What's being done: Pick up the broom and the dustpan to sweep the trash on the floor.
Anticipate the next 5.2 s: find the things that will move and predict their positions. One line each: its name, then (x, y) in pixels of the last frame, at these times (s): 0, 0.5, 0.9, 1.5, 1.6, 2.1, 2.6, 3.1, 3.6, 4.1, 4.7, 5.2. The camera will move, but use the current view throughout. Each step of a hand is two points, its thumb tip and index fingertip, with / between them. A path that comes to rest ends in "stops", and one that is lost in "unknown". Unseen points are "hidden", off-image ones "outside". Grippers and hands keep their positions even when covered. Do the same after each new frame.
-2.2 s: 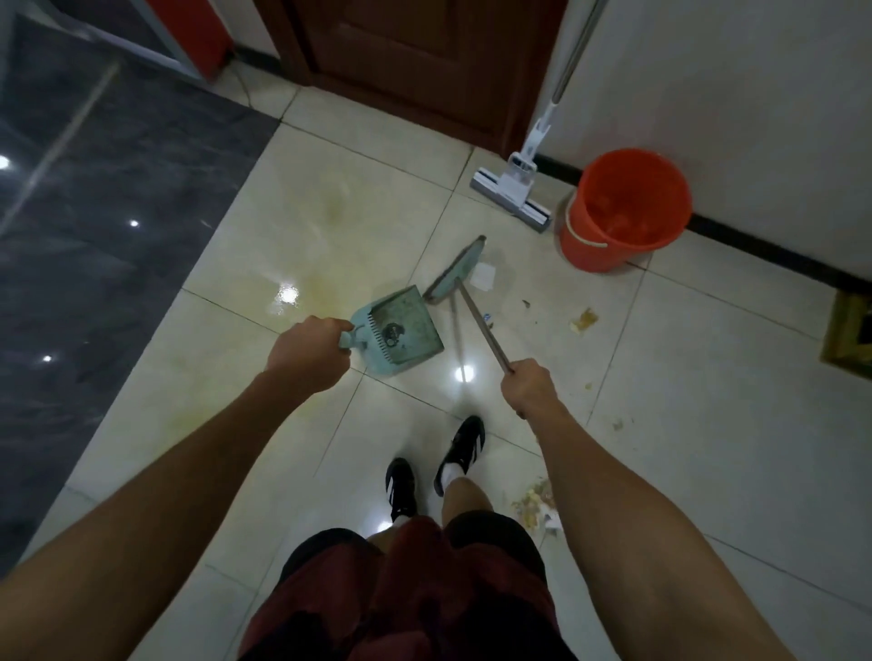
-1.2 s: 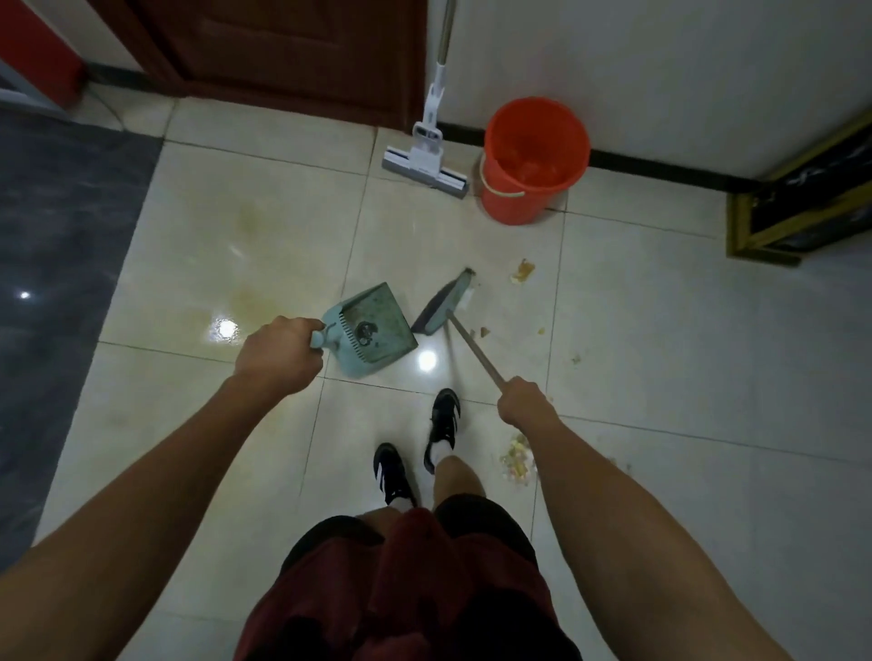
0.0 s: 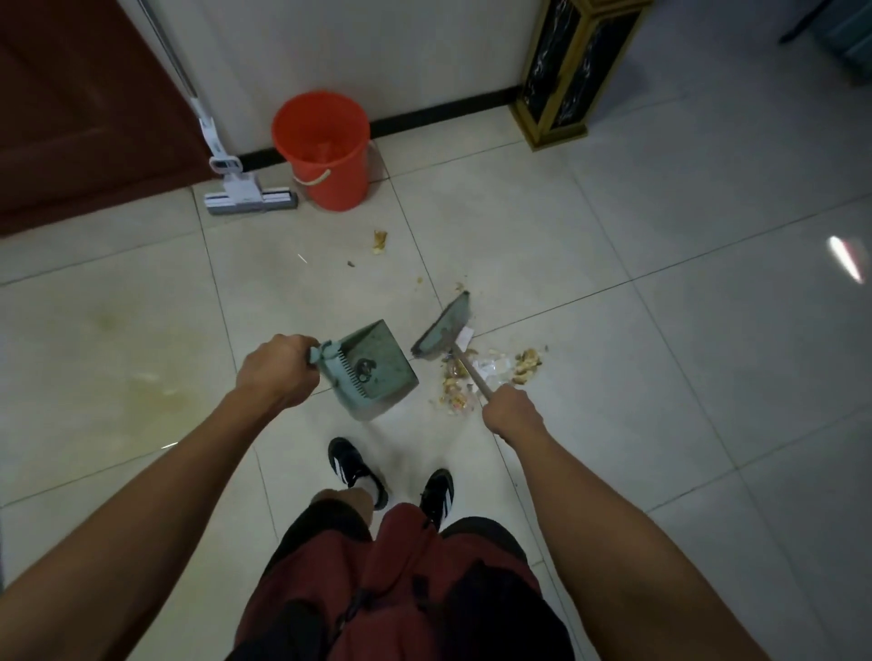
teal long-handled dustpan: (371, 369) (277, 272) (228, 213) (252, 202) (260, 208) (331, 272) (388, 279) (359, 168) (370, 149) (402, 203) (409, 245) (493, 159)
teal broom with yellow handle tip: (456, 350) (346, 244) (288, 186) (342, 205) (357, 217) (433, 309) (460, 305) (435, 165) (433, 168) (472, 265) (483, 308) (555, 230)
left hand: (308, 366)/(318, 363) (227, 287)/(239, 283) (182, 225)/(191, 225) (206, 208)/(219, 209) (216, 211)/(229, 214) (293, 267)/(311, 266) (348, 267)/(355, 269) (328, 157)/(341, 160) (337, 137)/(344, 143) (370, 186)/(380, 191) (388, 212)/(395, 214) (460, 137)/(464, 141)
right hand: (495, 409)/(497, 404) (399, 310)/(405, 311) (336, 240)/(343, 243) (380, 262)/(386, 264) (390, 276)/(399, 280) (461, 382)/(466, 385) (470, 390)/(473, 394) (442, 240)/(443, 244) (443, 228)/(447, 237) (450, 337)/(449, 344) (448, 387)/(450, 390) (521, 289)/(515, 293)

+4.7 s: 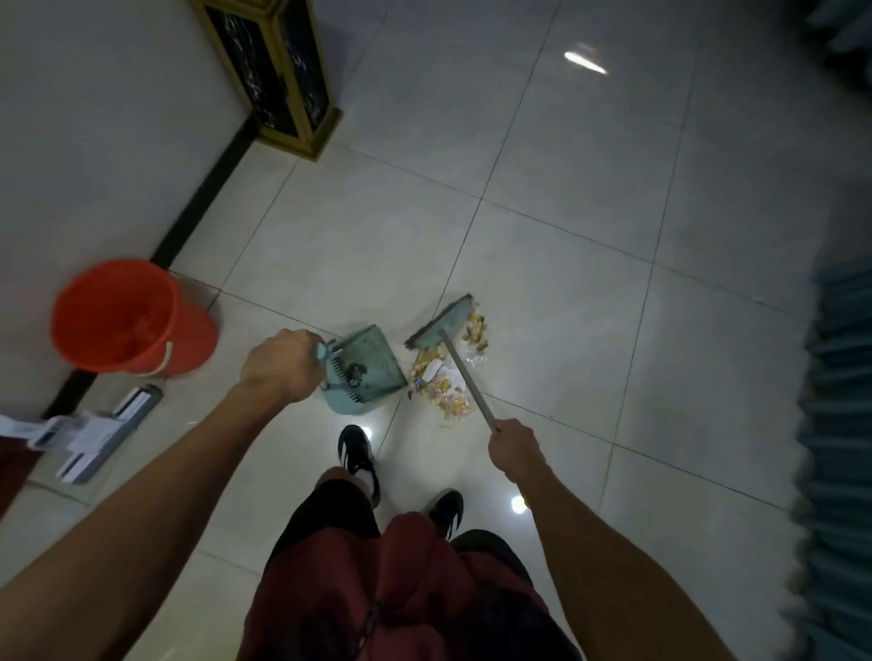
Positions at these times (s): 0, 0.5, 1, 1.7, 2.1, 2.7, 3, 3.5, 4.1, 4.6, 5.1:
teal long-handled dustpan: (361, 369) (343, 228) (358, 214) (346, 298) (340, 309) (346, 309) (355, 318) (339, 316) (296, 315) (265, 287) (271, 282)
teal broom with yellow handle tip: (452, 349) (435, 234) (447, 274) (430, 349) (456, 344) (469, 384) (433, 383) (372, 364) (355, 342) (374, 292) (359, 338)
pile of paper and food scraps: (446, 369) (446, 369) (446, 369) (446, 369) (446, 369) (446, 369) (434, 371) (387, 352) (356, 344) (326, 329) (333, 325)
left hand: (317, 362)/(322, 356) (297, 235)/(303, 234) (311, 208)/(320, 210) (297, 275)/(312, 279) (303, 279)/(315, 283) (310, 282)/(316, 284) (316, 289)/(323, 292) (311, 295)/(314, 299) (266, 292)/(281, 286) (231, 258)/(233, 257) (248, 253)/(249, 249)
right hand: (493, 436)/(492, 434) (461, 305)/(457, 311) (432, 339)/(436, 345) (402, 447)/(402, 445) (403, 432)/(400, 433) (432, 446)/(437, 449) (390, 453)/(397, 451) (324, 451)/(333, 444) (315, 456)/(337, 445) (364, 382)/(376, 378) (346, 434)/(360, 427)

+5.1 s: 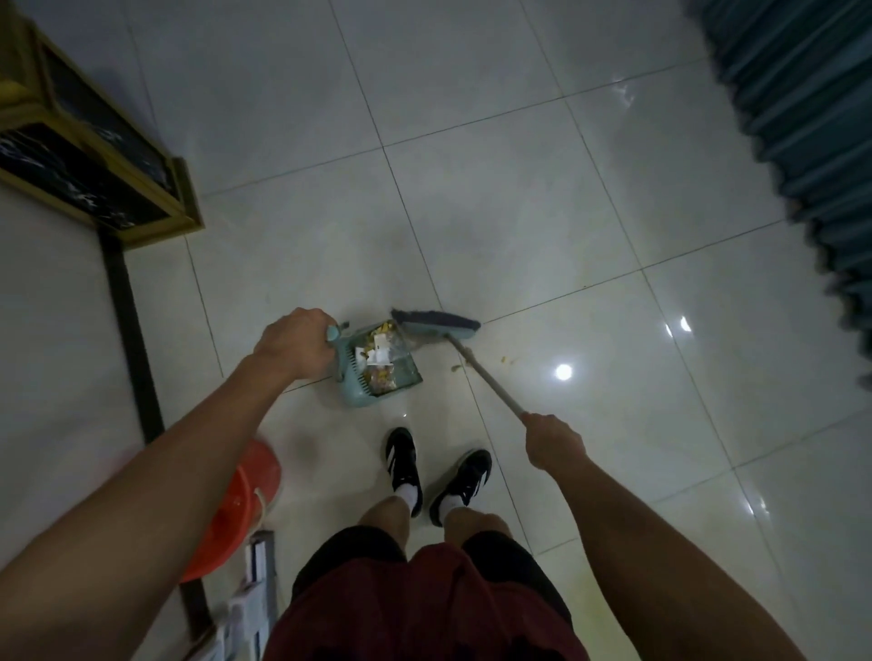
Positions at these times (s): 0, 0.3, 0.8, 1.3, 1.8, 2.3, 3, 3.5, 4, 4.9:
teal long-handled dustpan: (376, 363) (404, 376) (432, 394) (396, 393) (358, 393) (327, 400) (299, 379) (297, 368) (299, 382) (302, 426)
teal broom with yellow handle tip: (461, 348) (491, 381) (567, 390) (482, 404) (406, 403) (401, 372) (434, 312) (356, 367) (357, 372) (359, 404)
pile of paper and food scraps: (377, 357) (397, 363) (420, 373) (400, 377) (376, 381) (349, 381) (318, 371) (324, 361) (321, 368) (324, 402)
left hand: (331, 356)/(332, 351) (360, 355)/(364, 353) (381, 381)/(384, 379) (343, 383)/(346, 381) (309, 394)/(315, 395) (280, 404)/(282, 399) (220, 392)/(226, 395) (243, 379)/(246, 384) (242, 396)/(239, 403) (241, 430)/(239, 439)
right hand: (532, 430)/(530, 416) (575, 478)/(568, 456) (603, 503)/(602, 485) (503, 514)/(502, 500) (449, 504)/(447, 478) (477, 475)/(473, 474) (474, 396)/(479, 382) (409, 444)/(410, 424) (445, 477)/(439, 438) (410, 488)/(410, 466)

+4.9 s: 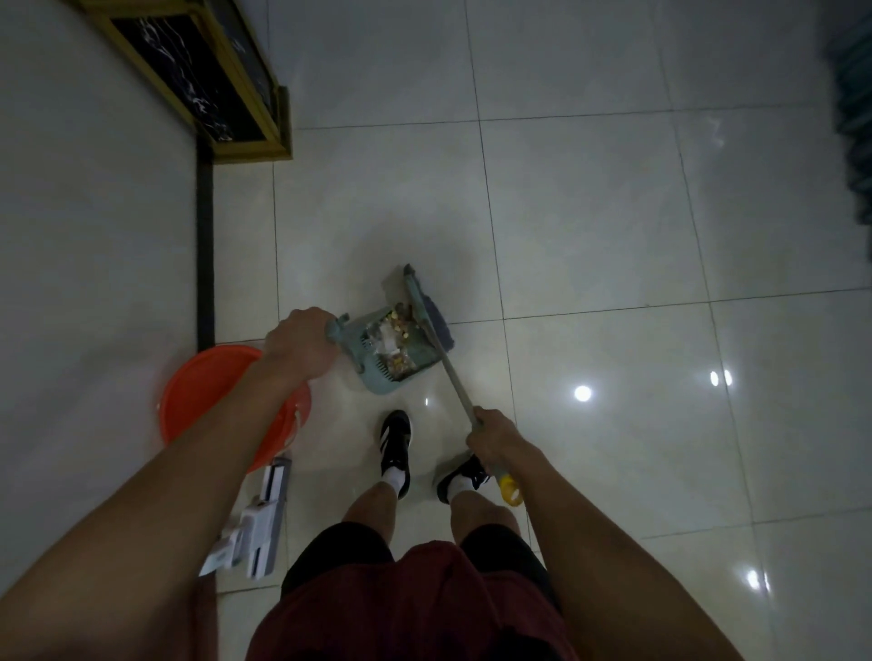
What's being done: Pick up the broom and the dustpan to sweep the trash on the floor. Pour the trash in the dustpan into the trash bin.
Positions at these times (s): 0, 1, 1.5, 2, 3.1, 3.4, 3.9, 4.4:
teal long-handled dustpan: (391, 348) (413, 298) (371, 244) (375, 231) (351, 476) (302, 479) (287, 414) (281, 397)
teal broom with yellow handle tip: (439, 346) (479, 239) (427, 183) (397, 170) (388, 296) (373, 296) (355, 281) (358, 265)
pile of paper and food scraps: (394, 341) (409, 289) (365, 235) (362, 228) (332, 484) (288, 477) (282, 394) (287, 375)
left hand: (336, 336)/(333, 343) (339, 322)/(344, 328) (300, 284)/(306, 292) (327, 336)/(337, 339) (392, 660)/(380, 647) (377, 577)/(335, 553) (363, 466)/(339, 445) (362, 399)/(349, 395)
right hand: (473, 436)/(472, 417) (551, 329)/(543, 309) (502, 244)/(502, 250) (480, 186)/(483, 196) (476, 267)/(476, 276) (454, 264)/(456, 273) (426, 250)/(428, 260) (423, 238)/(425, 246)

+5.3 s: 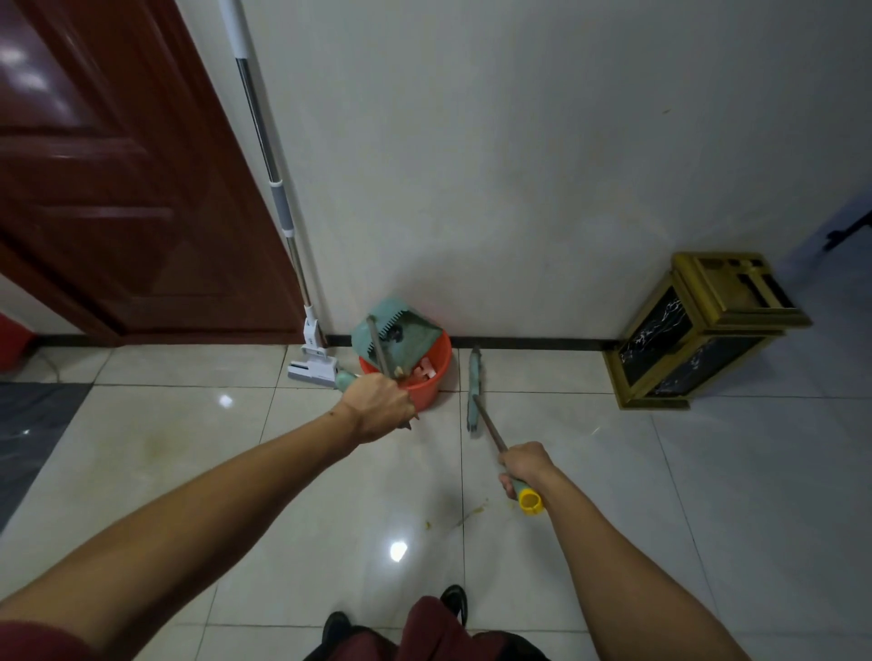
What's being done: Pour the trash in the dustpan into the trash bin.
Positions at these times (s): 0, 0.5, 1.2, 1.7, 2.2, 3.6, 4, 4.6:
teal long-handled dustpan: (395, 337) (392, 321) (377, 394) (258, 613) outside (491, 578) (511, 553) (497, 541)
teal broom with yellow handle tip: (484, 413) (488, 421) (478, 472) (421, 586) (382, 635) (576, 534) (580, 500) (567, 532)
left hand: (394, 410)/(393, 404) (396, 395)/(391, 396) (327, 450)/(354, 423) outside outside (458, 585)/(461, 578) (473, 554)/(477, 545) (459, 540)/(462, 532)
right hand: (508, 465)/(504, 467) (512, 475)/(508, 476) (504, 536)/(508, 536) (482, 659)/outside outside (658, 627)/(643, 617) (662, 618)/(656, 620) (637, 658)/(633, 646)

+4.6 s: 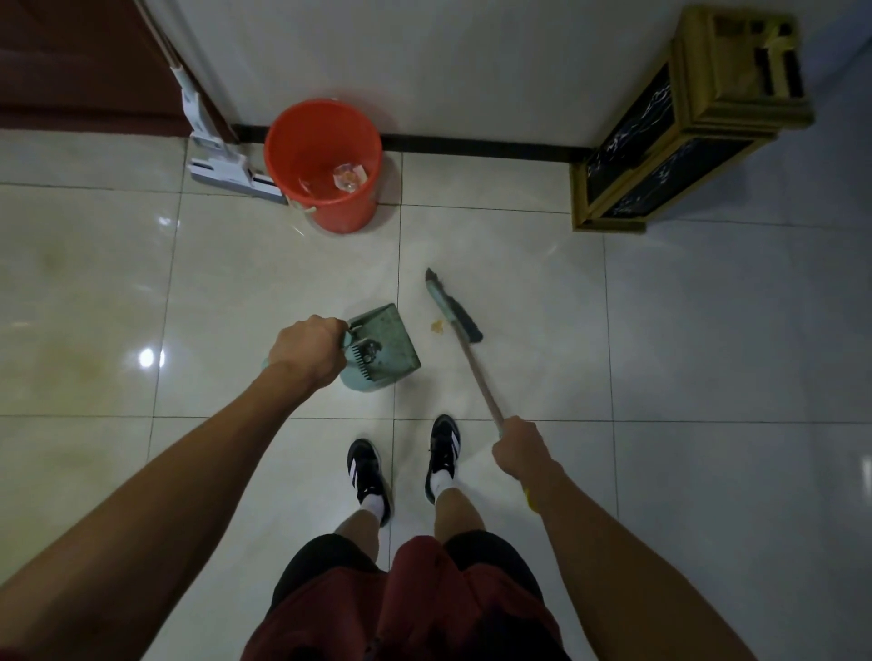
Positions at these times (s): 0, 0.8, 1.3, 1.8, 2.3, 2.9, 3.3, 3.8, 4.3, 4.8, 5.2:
teal long-handled dustpan: (377, 349) (321, 370) (311, 367) (274, 387) (265, 396) (250, 351) (260, 263) (229, 122) (248, 54) (306, 55) (344, 75)
teal broom with yellow handle tip: (465, 342) (404, 342) (382, 371) (387, 351) (323, 366) (409, 314) (402, 259) (400, 220) (413, 193) (434, 194) (461, 198)
left hand: (333, 348)/(340, 340) (272, 366)/(280, 360) (262, 387)/(273, 377) (229, 393)/(235, 383) (217, 404)/(230, 393) (146, 362)/(157, 345) (112, 283)/(104, 263) (145, 160)/(162, 137) (261, 161)/(269, 153) (321, 146)/(317, 145) (377, 181)/(362, 174)
right hand: (505, 444)/(507, 435) (482, 456)/(480, 456) (430, 463)/(435, 469) (445, 455)/(445, 457) (407, 461)/(404, 471) (454, 369)/(454, 374) (470, 315)/(472, 316) (455, 263)/(455, 261) (453, 236)/(456, 234) (480, 230)/(483, 228) (506, 233)/(505, 232)

